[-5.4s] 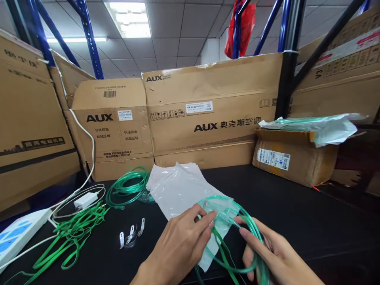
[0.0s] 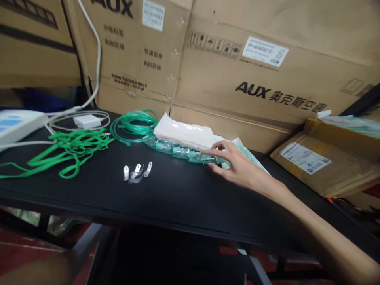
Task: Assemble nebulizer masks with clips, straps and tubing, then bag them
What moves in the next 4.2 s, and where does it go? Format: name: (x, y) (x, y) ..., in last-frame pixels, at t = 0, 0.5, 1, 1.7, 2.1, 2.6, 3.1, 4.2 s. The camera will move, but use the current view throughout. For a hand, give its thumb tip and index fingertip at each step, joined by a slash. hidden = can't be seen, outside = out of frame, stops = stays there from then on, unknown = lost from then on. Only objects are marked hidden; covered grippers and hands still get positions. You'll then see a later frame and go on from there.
clear green nebulizer mask: (217, 160) (208, 183) (210, 176) (210, 183) (211, 185) (217, 187) (214, 163) (226, 207)
metal nose clip: (148, 169) (148, 168) (184, 167) (191, 171) (189, 171) (194, 177) (201, 158) (209, 195)
right hand: (210, 163)/(200, 153) (209, 188)/(203, 172) (215, 178)/(206, 162) (212, 187)/(201, 168) (213, 189)/(201, 170) (218, 194)/(205, 169) (220, 169)/(212, 146) (234, 216)/(224, 200)

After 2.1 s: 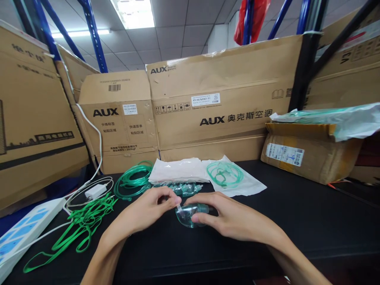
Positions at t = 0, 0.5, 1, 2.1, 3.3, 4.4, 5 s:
clear green nebulizer mask: (192, 215) (191, 215) (188, 195) (204, 231) (200, 232) (201, 245) (199, 241)
metal nose clip: (179, 207) (182, 212) (183, 193) (196, 224) (199, 238) (206, 254) (207, 247)
left hand: (182, 198)/(176, 208) (184, 202)/(180, 212) (177, 182)/(177, 189) (195, 229)/(199, 220) (196, 237)/(198, 239) (200, 251)/(201, 254) unknown
right hand: (193, 218)/(183, 204) (195, 221)/(178, 203) (192, 198)/(178, 184) (202, 235)/(202, 224) (202, 244)/(203, 237) (212, 247)/(211, 248) (207, 255)/(203, 252)

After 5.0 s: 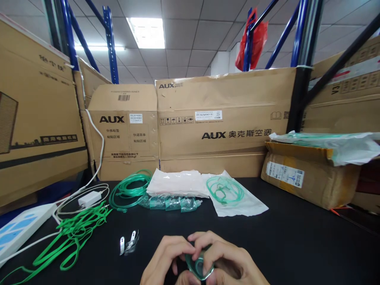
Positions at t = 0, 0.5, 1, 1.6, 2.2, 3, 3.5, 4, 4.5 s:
clear green nebulizer mask: (199, 265) (199, 261) (201, 265) (202, 268) (200, 273) (200, 272) (199, 279) (198, 281) outside
metal nose clip: (206, 274) (203, 268) (208, 277) (207, 284) outside outside outside outside outside
right hand: (207, 283)/(204, 279) (201, 273)/(202, 271) outside/(208, 284) outside outside outside outside outside outside

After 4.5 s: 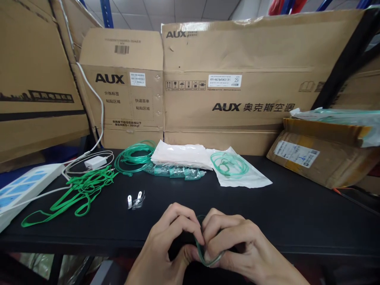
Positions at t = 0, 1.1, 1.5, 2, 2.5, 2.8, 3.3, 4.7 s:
clear green nebulizer mask: (205, 244) (203, 234) (202, 236) (203, 230) (204, 237) (206, 242) (208, 237) (207, 239)
metal nose clip: (211, 261) (207, 246) (208, 247) (208, 246) (210, 253) (212, 252) (214, 251) hidden
left hand: (205, 244)/(202, 245) (200, 245)/(204, 243) (196, 243)/(203, 249) (195, 242)/(201, 251) (203, 257)/(203, 249) (207, 260)/(208, 249) (206, 249)/(205, 234) (207, 255)/(205, 247)
right hand: (210, 268)/(203, 266) (211, 254)/(213, 238) (206, 257)/(211, 249) (206, 255)/(205, 249) (211, 258)/(212, 253) (211, 260)/(212, 256) (213, 262)/(214, 252) (214, 259)/(211, 259)

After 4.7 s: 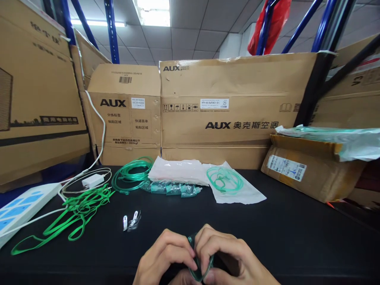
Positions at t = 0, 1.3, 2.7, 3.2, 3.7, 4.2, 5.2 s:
clear green nebulizer mask: (199, 260) (216, 218) (203, 226) (210, 221) (217, 223) (217, 223) (210, 223)
metal nose clip: hidden hidden (194, 226) (199, 220) stops
green elastic strap: hidden hidden (154, 125) (181, 214) (167, 204) (194, 189) (188, 203)
left hand: (199, 278)/(196, 269) (211, 215)/(196, 212) (160, 110)/(160, 110) (178, 192)/(182, 188) (148, 203)/(148, 201) (119, 193)/(120, 192) (160, 213)/(164, 221)
right hand: (203, 279)/(202, 282) (208, 218)/(204, 206) (202, 226)/(198, 215) (207, 218)/(211, 201) (176, 228)/(173, 227) (213, 158)/(207, 161) (210, 227)/(203, 213)

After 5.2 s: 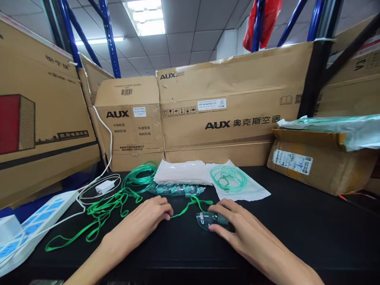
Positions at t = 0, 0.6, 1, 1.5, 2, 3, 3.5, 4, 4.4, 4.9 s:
clear green nebulizer mask: (211, 220) (197, 219) (195, 222) (195, 222) (196, 222) (196, 233) (192, 227) (194, 227) (202, 229) (208, 233)
green elastic strap: (191, 203) (186, 206) (184, 210) (184, 211) (186, 214) (190, 212) (190, 218) (185, 215) (186, 219) (183, 222)
left hand: (165, 213)/(170, 220) (182, 205)/(186, 208) (187, 214)/(186, 215) (186, 216)/(187, 217) (194, 226)/(193, 223) (189, 229)/(196, 239) (184, 223)/(191, 229) (187, 224)/(193, 230) (188, 226)/(193, 232) (183, 210)/(181, 206)
right hand: (212, 225)/(205, 212) (200, 218)/(198, 211) (197, 224)/(199, 217) (197, 224)/(199, 217) (198, 220)/(201, 214) (201, 232)/(196, 237) unknown

